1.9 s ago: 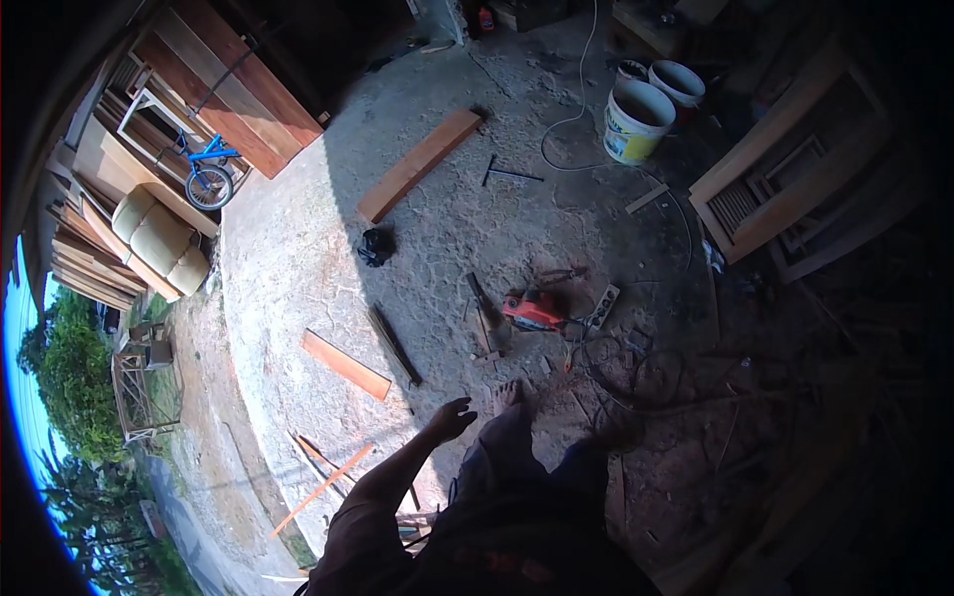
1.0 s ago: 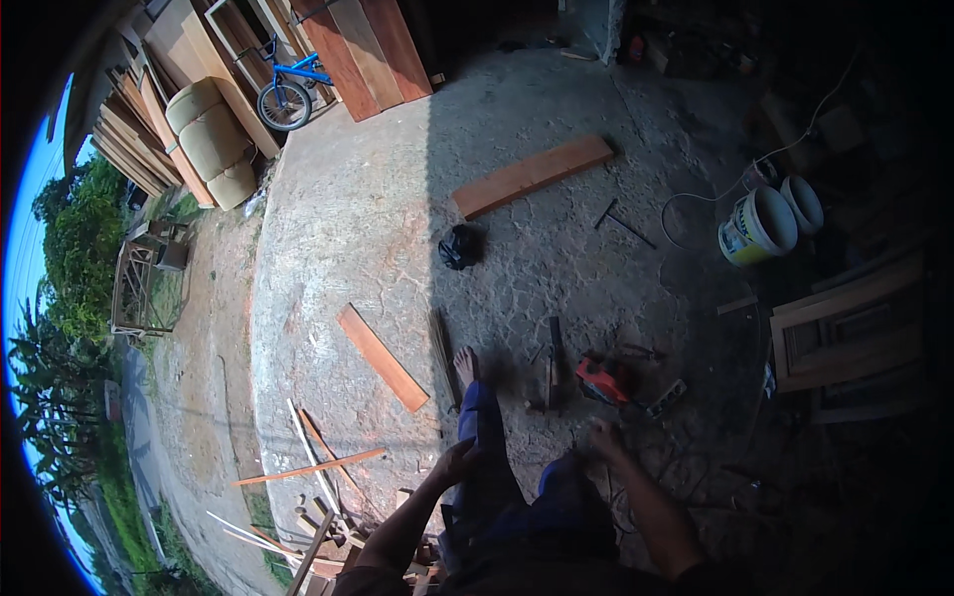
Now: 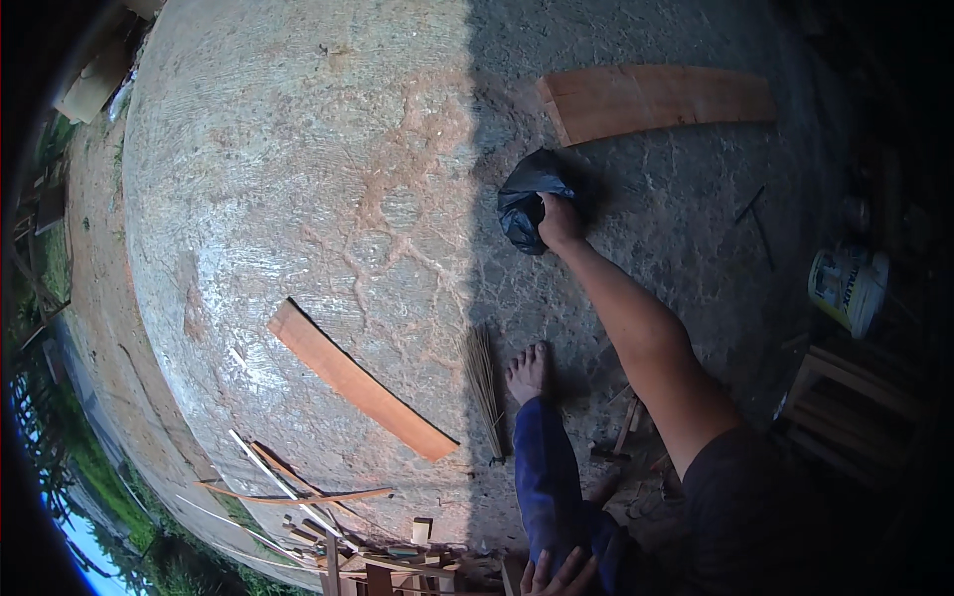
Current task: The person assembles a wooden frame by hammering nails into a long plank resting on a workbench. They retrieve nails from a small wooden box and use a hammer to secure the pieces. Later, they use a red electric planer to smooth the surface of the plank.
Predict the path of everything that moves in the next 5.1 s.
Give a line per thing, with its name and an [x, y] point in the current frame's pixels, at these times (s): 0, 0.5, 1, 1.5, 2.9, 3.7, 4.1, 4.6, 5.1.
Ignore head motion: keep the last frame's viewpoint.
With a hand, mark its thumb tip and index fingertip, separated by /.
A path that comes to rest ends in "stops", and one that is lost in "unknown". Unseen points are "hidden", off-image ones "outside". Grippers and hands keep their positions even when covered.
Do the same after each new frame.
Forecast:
black plastic bag: [532, 200] [539, 201] [536, 201] [554, 222] stops
small metal nails: hidden hidden [551, 231] [582, 485] hidden hidden hidden hidden hidden
left hand: outside/[592, 559] outside/[590, 554] [590, 594]/[586, 551] [575, 524]/[575, 479] outside outside outside outside outside
right hand: [548, 212]/[537, 190] [546, 229]/[540, 209] [537, 240]/[547, 225] [578, 515]/[583, 492] outside outside outside outside outside

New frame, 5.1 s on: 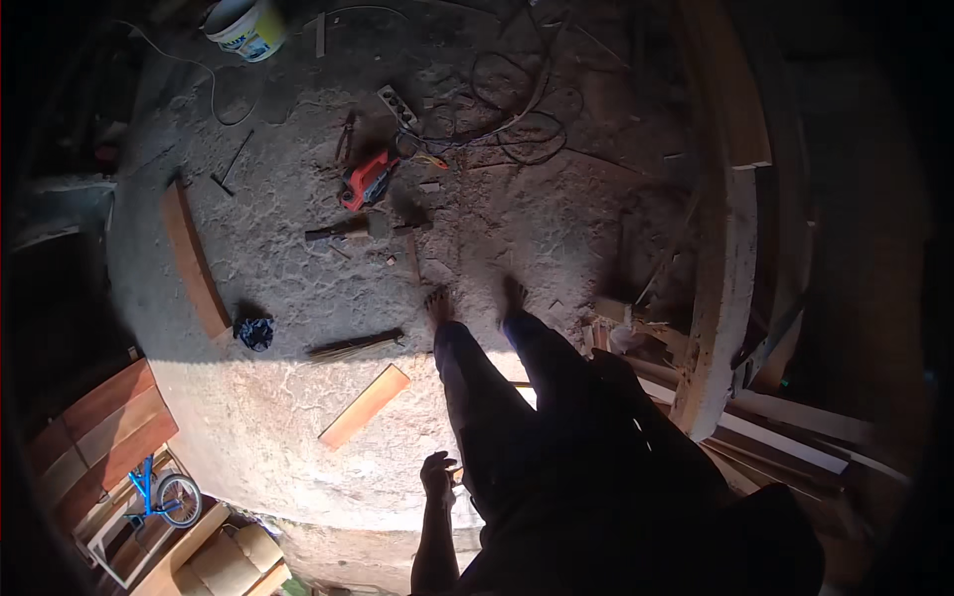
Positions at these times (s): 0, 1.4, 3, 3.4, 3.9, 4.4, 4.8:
hammer with green handle: hidden hidden [676, 237] [700, 221] [756, 266] [827, 229] [814, 185]
left hand: [439, 455]/[445, 452] [465, 357]/[470, 355] [518, 194]/[511, 197] [527, 187]/[521, 190] [604, 126]/[600, 131] [661, 17]/[657, 22] outside
right hand: [585, 373]/[580, 363] [612, 341]/[612, 329] [671, 236]/[667, 244] [698, 228]/[691, 231] [750, 265]/[753, 260] [809, 246]/[809, 245] [798, 186]/[793, 183]

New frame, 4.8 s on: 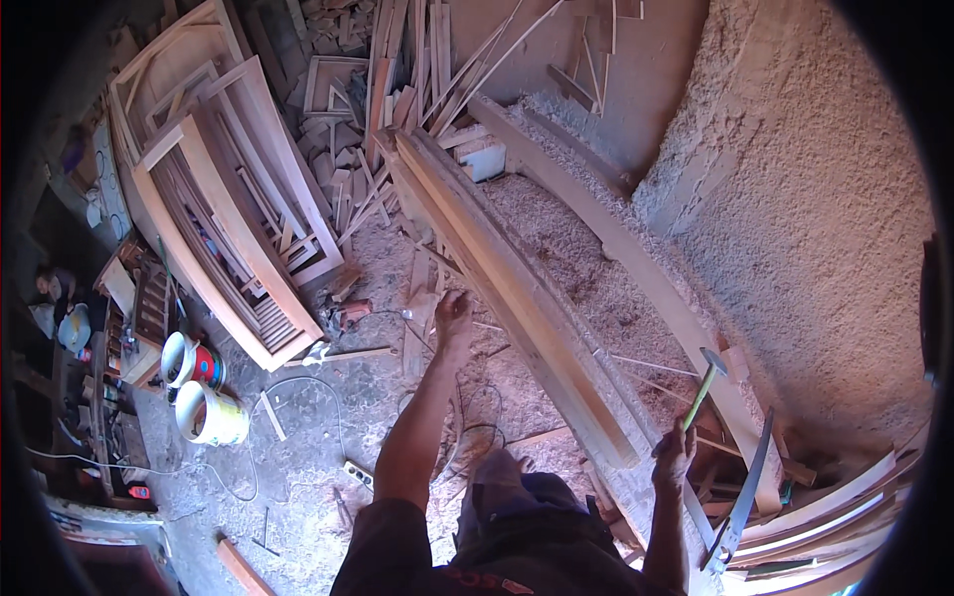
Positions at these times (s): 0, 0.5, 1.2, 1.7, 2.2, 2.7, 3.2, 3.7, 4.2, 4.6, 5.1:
hammer with green handle: [699, 396] [608, 347] [601, 350] [596, 347] [507, 203] [495, 198] [471, 219] [488, 206] [481, 212] [477, 212] [485, 215]
long light wooden plank: [504, 283] [504, 283] [476, 252] stops
small metal nails: hidden [460, 250] [476, 248] [477, 251] [490, 252] [491, 241] hidden hidden hidden hidden [483, 252]
left hand: [469, 296]/[471, 300] [468, 245]/[468, 244] [480, 245]/[479, 242] [481, 247]/[480, 244] [486, 251]/[491, 241] [501, 256]/[477, 250] [494, 255]/[480, 260] [499, 260]/[477, 262] [497, 261]/[472, 262] [491, 259]/[474, 250] [483, 254]/[485, 248]
right hand: [680, 423]/[675, 418] [594, 377]/[596, 371] [587, 378]/[592, 370] [585, 375]/[590, 368] [507, 233]/[514, 234] [500, 229]/[505, 225] [487, 244]/[489, 236] [496, 232]/[501, 226] [494, 240]/[499, 228] [490, 240]/[497, 229] [491, 240]/[502, 238]

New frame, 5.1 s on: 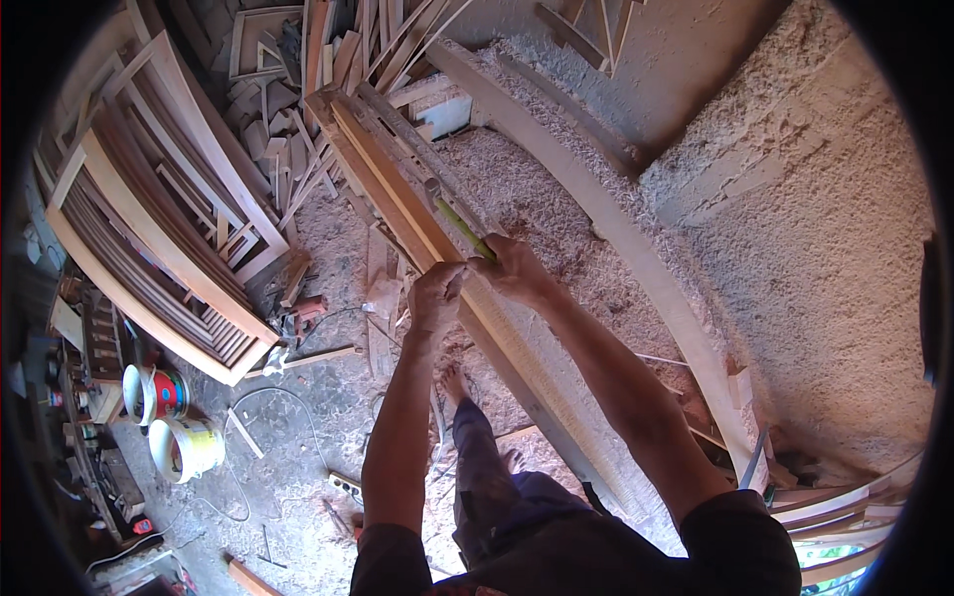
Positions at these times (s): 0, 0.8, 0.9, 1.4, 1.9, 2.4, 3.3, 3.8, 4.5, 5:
hammer with green handle: [462, 226] [507, 280] [501, 276] [490, 280] [495, 268] [495, 272] [516, 321] [520, 313] [508, 271] [496, 254]
left hand: [461, 275]/[464, 267] [458, 274]/[458, 268] [459, 274]/[459, 267] [460, 275]/[461, 270] [452, 279]/[461, 266] [452, 286]/[462, 270] [471, 307]/[442, 304] [481, 309]/[454, 304] stops
right hand: [474, 264]/[488, 259] [525, 325]/[529, 283] [524, 332]/[524, 283] [526, 325]/[513, 282] [530, 322]/[519, 275] [525, 327]/[511, 284] [506, 361]/[501, 354] [510, 357]/[508, 346] [539, 320]/[532, 278] [543, 309]/[541, 261]

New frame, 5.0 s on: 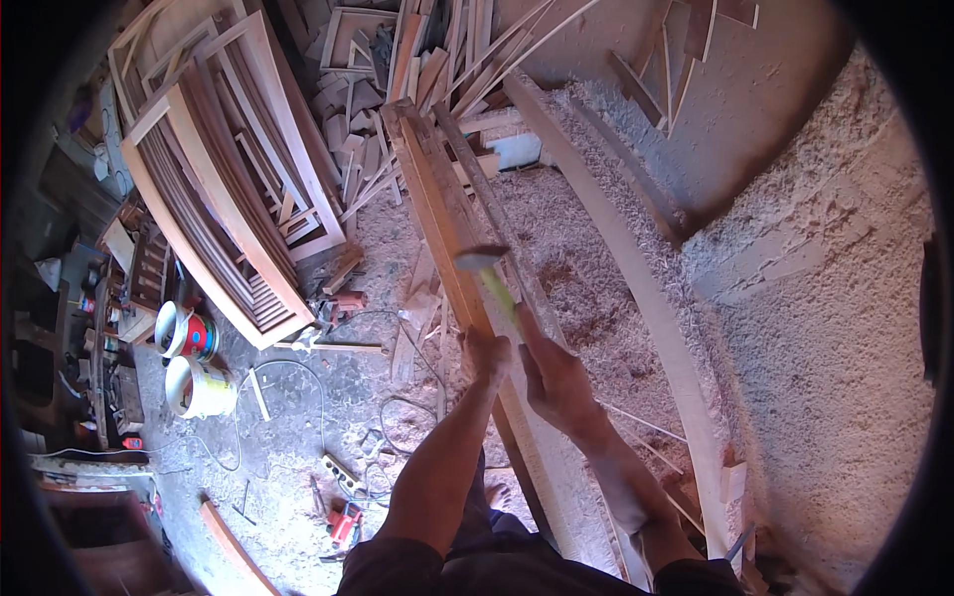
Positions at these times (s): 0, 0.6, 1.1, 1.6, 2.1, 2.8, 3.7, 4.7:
hammer with green handle: [501, 294] [743, 427] [570, 329] [663, 539] outside [588, 571] [637, 439] [516, 309]
long light wooden plank: [467, 298] [477, 293] [479, 293] [485, 387] [487, 390] [522, 454] [477, 307] [482, 302]
left hand: [501, 339]/[486, 331] [504, 336]/[490, 329] [508, 340]/[492, 329] [495, 300]/[486, 288] [504, 299]/[495, 285] [493, 304]/[485, 291] [504, 337]/[490, 331] [513, 344]/[501, 336]
right hand: [534, 354]/[539, 309] [565, 357]/[568, 317] [578, 379]/[589, 340] [637, 566]/[640, 555] outside [568, 573]/[556, 566] [623, 484]/[635, 462] [541, 359]/[539, 321]

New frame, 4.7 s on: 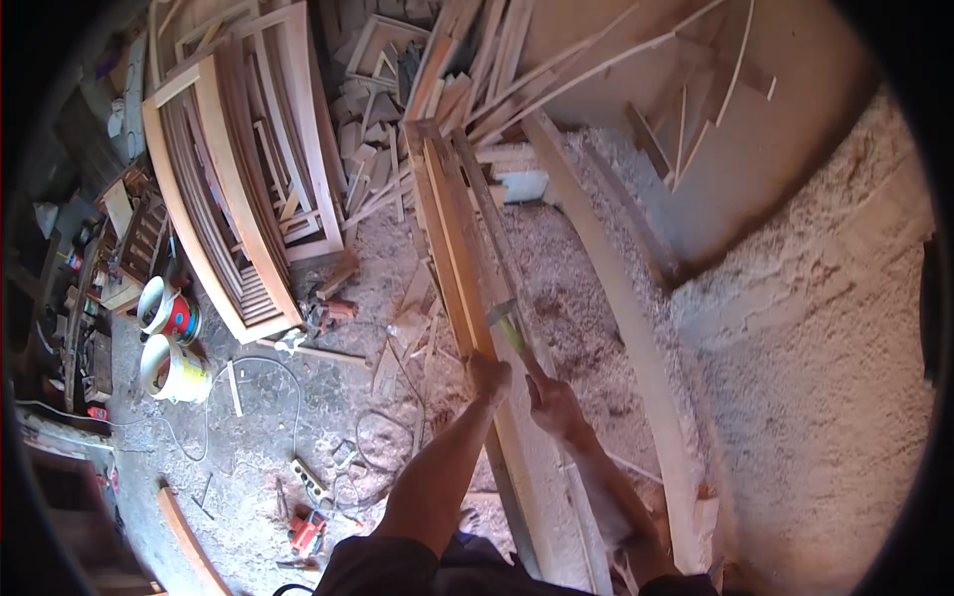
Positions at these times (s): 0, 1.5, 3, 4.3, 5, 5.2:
hammer with green handle: [514, 335] [530, 336] [596, 581] outside outside outside
long light wooden plank: [475, 328] [490, 330] [527, 462] [559, 541] stops
left hand: [502, 370]/[490, 363] [502, 367]/[492, 360] [505, 519]/[510, 518] outside stops
right hand: [534, 384]/[535, 348] [537, 393]/[541, 354] outside outside outside outside

